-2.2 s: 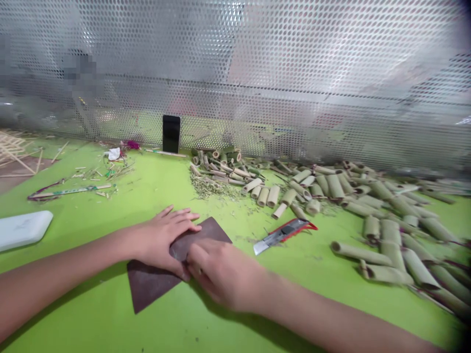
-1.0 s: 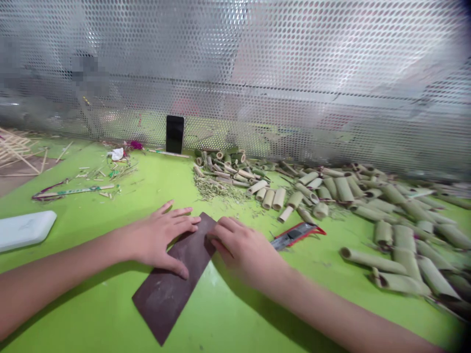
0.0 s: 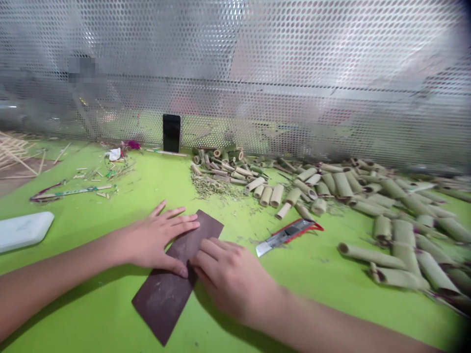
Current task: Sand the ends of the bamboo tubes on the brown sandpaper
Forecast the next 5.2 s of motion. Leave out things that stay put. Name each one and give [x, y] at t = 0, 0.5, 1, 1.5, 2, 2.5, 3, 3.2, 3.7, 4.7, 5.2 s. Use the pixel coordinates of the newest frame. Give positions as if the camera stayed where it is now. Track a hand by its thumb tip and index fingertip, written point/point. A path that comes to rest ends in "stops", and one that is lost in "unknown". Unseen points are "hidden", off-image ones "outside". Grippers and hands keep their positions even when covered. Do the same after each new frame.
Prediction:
right hand: [203, 249]/[202, 254] [209, 227]/[206, 229] [207, 243]/[212, 251] [205, 245]/[207, 249] [209, 242]/[211, 246] [220, 240]/[213, 239] [208, 238]/[213, 243] [208, 240]/[210, 244] [205, 241]/[210, 246] [208, 250]/[214, 256] [201, 257]/[214, 269]

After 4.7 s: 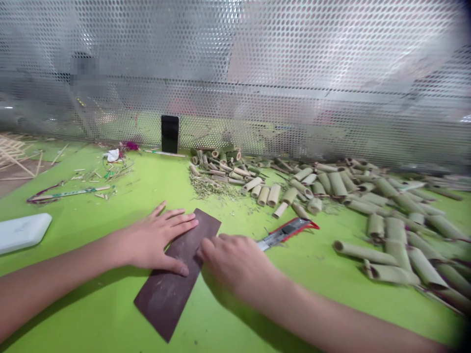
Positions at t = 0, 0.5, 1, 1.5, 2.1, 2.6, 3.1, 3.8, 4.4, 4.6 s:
short thin bamboo tube: hidden hidden [216, 232] [223, 227] [197, 253] [200, 245] [200, 245] [207, 235] [207, 238] [210, 223]
right hand: [208, 250]/[214, 256] [201, 257]/[214, 269] [198, 237]/[217, 247] [215, 208]/[217, 234] [198, 249]/[204, 253] [199, 241]/[205, 244] [195, 256]/[200, 258] [203, 241]/[209, 245] stops

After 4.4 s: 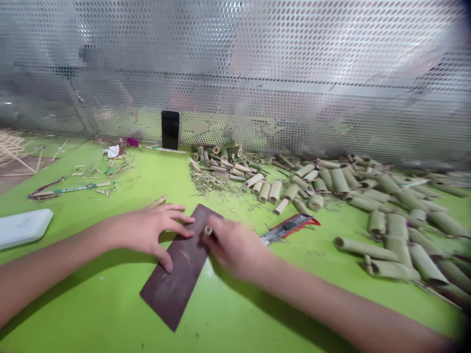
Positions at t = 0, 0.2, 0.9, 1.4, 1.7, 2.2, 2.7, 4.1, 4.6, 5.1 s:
short thin bamboo tube: [208, 233] [212, 219] [210, 225] [198, 262] [197, 265] [211, 228] [203, 260] [213, 224] [210, 248] [212, 225]
left hand: [178, 268]/[194, 235] [178, 268]/[194, 235] [175, 269]/[199, 226] stops
right hand: [204, 236]/[209, 240] [203, 238]/[209, 242] [203, 242]/[207, 245] [201, 249]/[206, 252] [200, 248]/[204, 251] [202, 240]/[206, 246] [198, 248]/[201, 252] [205, 232]/[208, 239] [201, 249]/[205, 250] [206, 232]/[208, 234]

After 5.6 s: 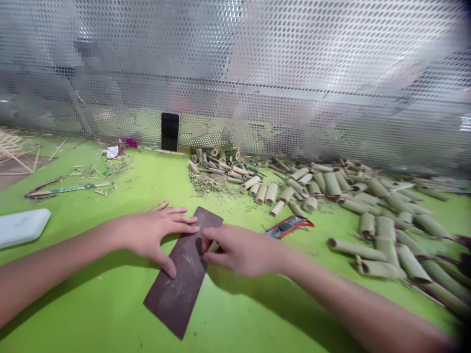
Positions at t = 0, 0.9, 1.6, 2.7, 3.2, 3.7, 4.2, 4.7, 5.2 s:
short thin bamboo tube: [213, 246] [206, 241] [216, 224] [215, 223] [202, 236] [211, 224] [213, 230] [205, 238] [214, 236]
right hand: [202, 249]/[205, 251] [204, 242]/[206, 246] [210, 233]/[214, 239] [206, 232]/[207, 236] [199, 240]/[199, 240] [206, 228]/[205, 226] [208, 242]/[209, 243] [205, 239]/[209, 241] [205, 242]/[209, 245]

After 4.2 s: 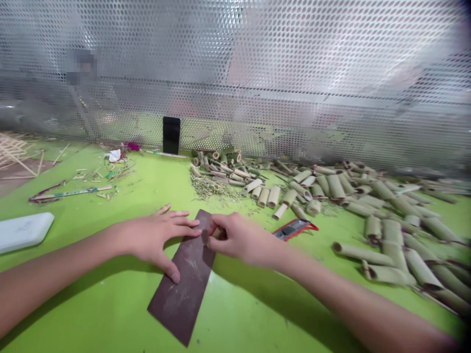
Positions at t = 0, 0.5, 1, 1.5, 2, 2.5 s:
short thin bamboo tube: [216, 233] [208, 241] [217, 239] [203, 252] [215, 237] [206, 249]

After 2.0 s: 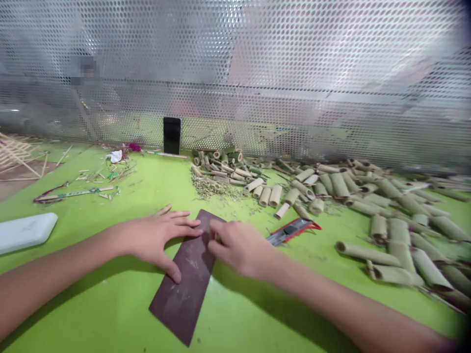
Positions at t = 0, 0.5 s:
short thin bamboo tube: [216, 237] [206, 249]

